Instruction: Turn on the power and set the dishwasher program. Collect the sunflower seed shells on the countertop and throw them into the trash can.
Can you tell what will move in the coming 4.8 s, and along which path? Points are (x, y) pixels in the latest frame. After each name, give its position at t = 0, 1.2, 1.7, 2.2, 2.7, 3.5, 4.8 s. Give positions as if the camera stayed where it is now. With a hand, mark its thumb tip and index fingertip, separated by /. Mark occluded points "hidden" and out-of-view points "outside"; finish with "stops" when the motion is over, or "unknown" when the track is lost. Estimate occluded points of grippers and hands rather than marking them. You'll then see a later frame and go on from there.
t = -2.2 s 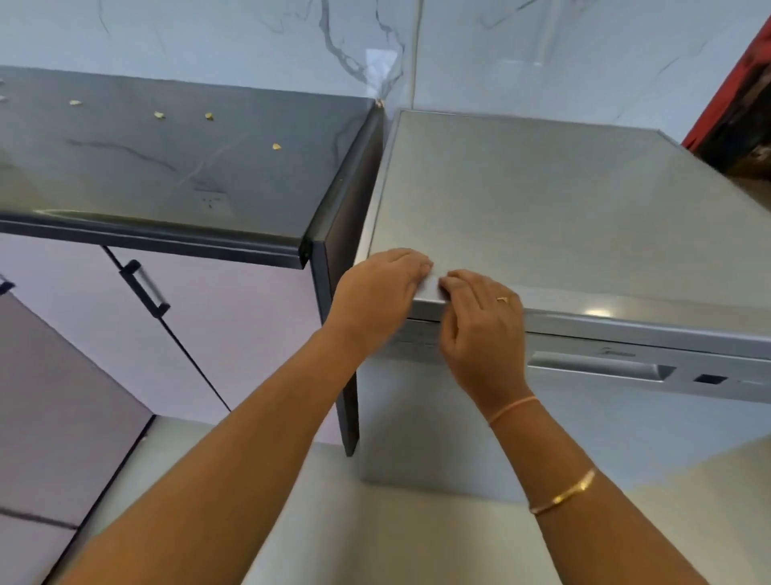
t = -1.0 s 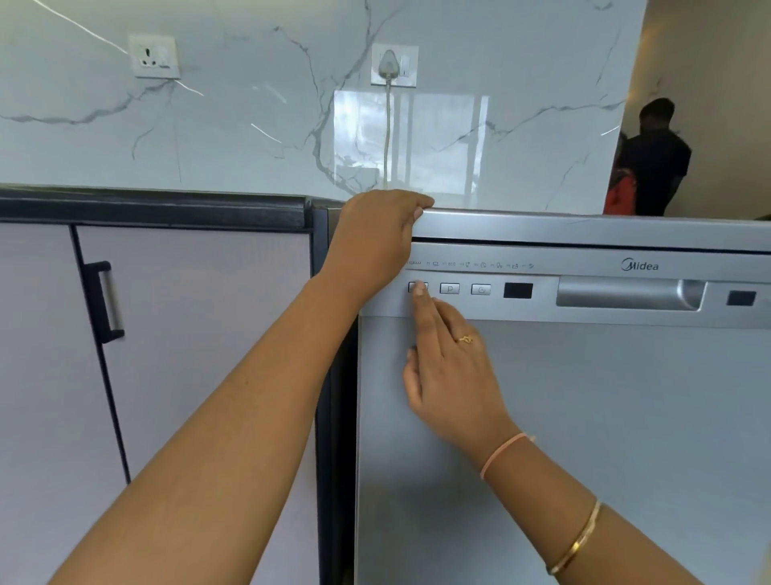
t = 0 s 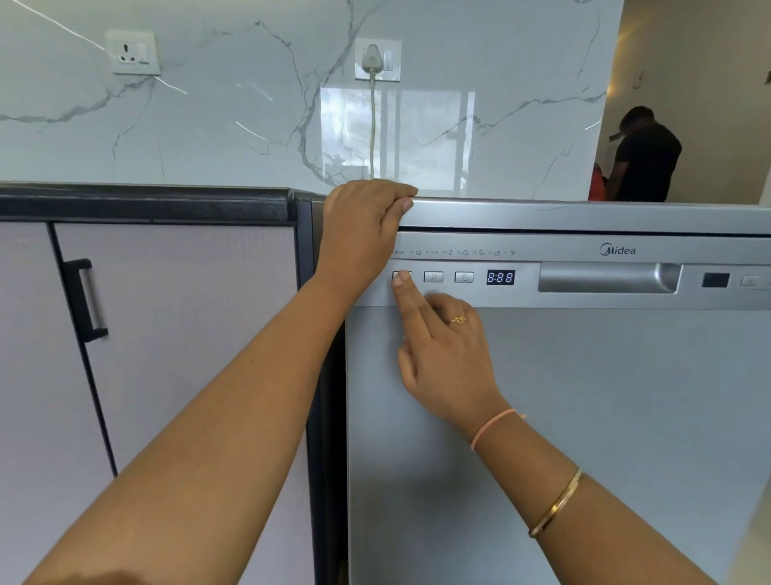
left hand: (402, 196)/(409, 193) (400, 195)/(410, 194) (400, 192)/(412, 193) (404, 185)/(410, 203) (403, 184)/(413, 210) (281, 92)/(295, 113) (151, 167)/(161, 170)
right hand: (412, 335)/(405, 276) (428, 336)/(427, 299) (451, 307)/(439, 261) (431, 199)/(441, 200) (433, 187)/(439, 211) (371, 134)/(377, 158) (267, 188)/(266, 197)

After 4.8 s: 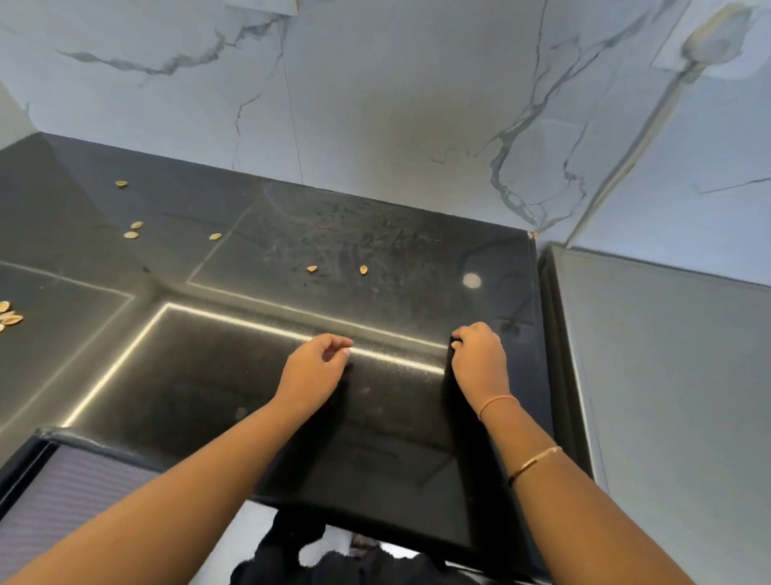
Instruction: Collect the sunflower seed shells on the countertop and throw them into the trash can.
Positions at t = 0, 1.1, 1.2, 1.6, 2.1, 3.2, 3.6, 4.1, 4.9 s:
handful of seed shells: hidden (242, 323) (231, 322) (221, 322) (202, 332) (30, 337) (45, 326) (85, 310) (62, 284)
left hand: (345, 348)/(354, 343) (240, 302)/(256, 298) (229, 302)/(247, 298) (211, 296)/(230, 293) (193, 312)/(212, 301) (12, 318)/(37, 305) (26, 309)/(45, 296) (66, 290)/(92, 281) (50, 262)/(76, 255)
right hand: (467, 341)/(460, 339) (362, 270)/(359, 267) (353, 270)/(347, 269) (214, 296)/(207, 294) (281, 277)/(275, 279) (183, 249)/(187, 254) (125, 287)/(125, 292) (140, 276)/(137, 279) (116, 241)/(119, 246)

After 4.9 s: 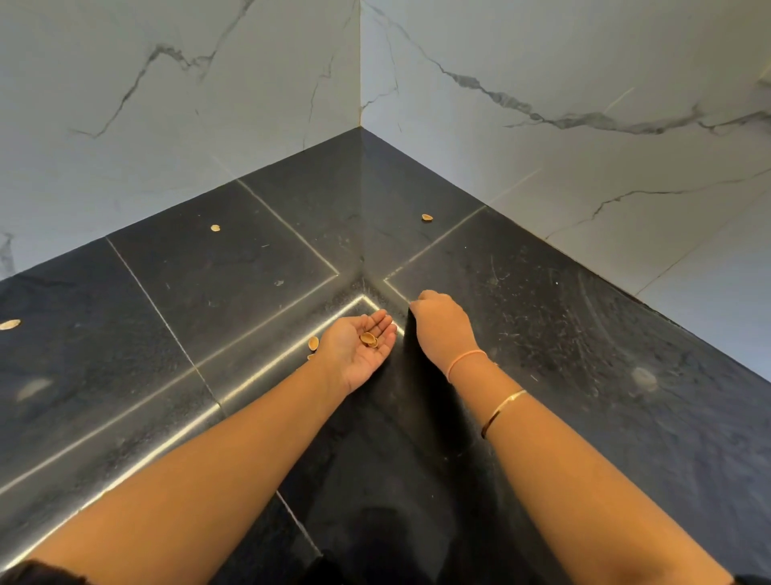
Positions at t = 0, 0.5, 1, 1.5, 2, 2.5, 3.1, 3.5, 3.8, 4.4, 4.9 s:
handful of seed shells: (369, 340) (372, 338) (375, 334) (407, 306) (404, 321) (386, 371) (319, 456) (301, 477) (294, 494) (113, 564) (118, 549)
cluster of four seed shells: (313, 347) (313, 347) (313, 347) (313, 347) (313, 347) (313, 347) (338, 376) (355, 396) (286, 471) hidden hidden
left hand: (373, 320)/(391, 314) (372, 319)/(391, 315) (375, 313)/(397, 304) (407, 292)/(425, 287) (408, 300)/(425, 296) (379, 344)/(403, 340) (312, 429)/(338, 420) (295, 455)/(322, 443) (285, 465)/(306, 457) (101, 538)/(105, 541) (109, 523)/(130, 509)
right hand: (427, 307)/(421, 307) (420, 318)/(414, 317) (365, 321)/(370, 319) (432, 243)/(425, 214) (432, 251)/(424, 253) (394, 333)/(382, 331) (320, 375)/(290, 362) (355, 401)/(343, 397) (281, 486)/(268, 478) (130, 481)/(72, 488) (168, 459)/(162, 457)

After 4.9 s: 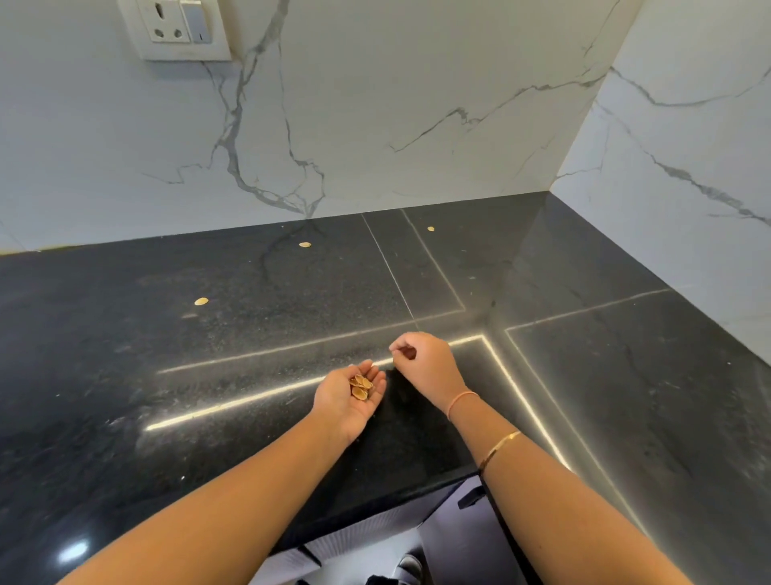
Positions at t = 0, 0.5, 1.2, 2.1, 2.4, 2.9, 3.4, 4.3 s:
handful of seed shells: (360, 387) (421, 356) (448, 317) (415, 324) (391, 327) (303, 325) (302, 326) (269, 340)
left hand: (358, 370)/(377, 366) (417, 341)/(435, 341) (444, 305)/(462, 304) (416, 312)/(431, 308) (387, 314)/(403, 311) (299, 311)/(316, 308) (299, 312)/(317, 308) (263, 328)/(277, 318)
right hand: (397, 350)/(392, 348) (452, 303)/(442, 300) (437, 248)/(427, 219) (420, 303)/(417, 305) (386, 277)/(385, 289) (315, 261)/(298, 239) (318, 269)/(312, 276) (261, 294)/(261, 298)

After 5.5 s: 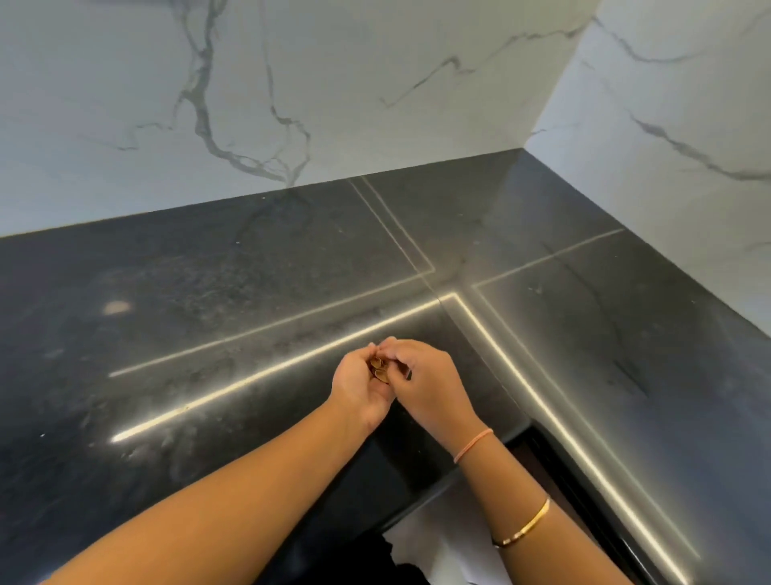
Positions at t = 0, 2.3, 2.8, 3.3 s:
handful of seed shells: (379, 368) hidden hidden outside
left hand: (379, 347)/(399, 341) outside outside outside
right hand: (392, 363)/(372, 353) outside outside outside

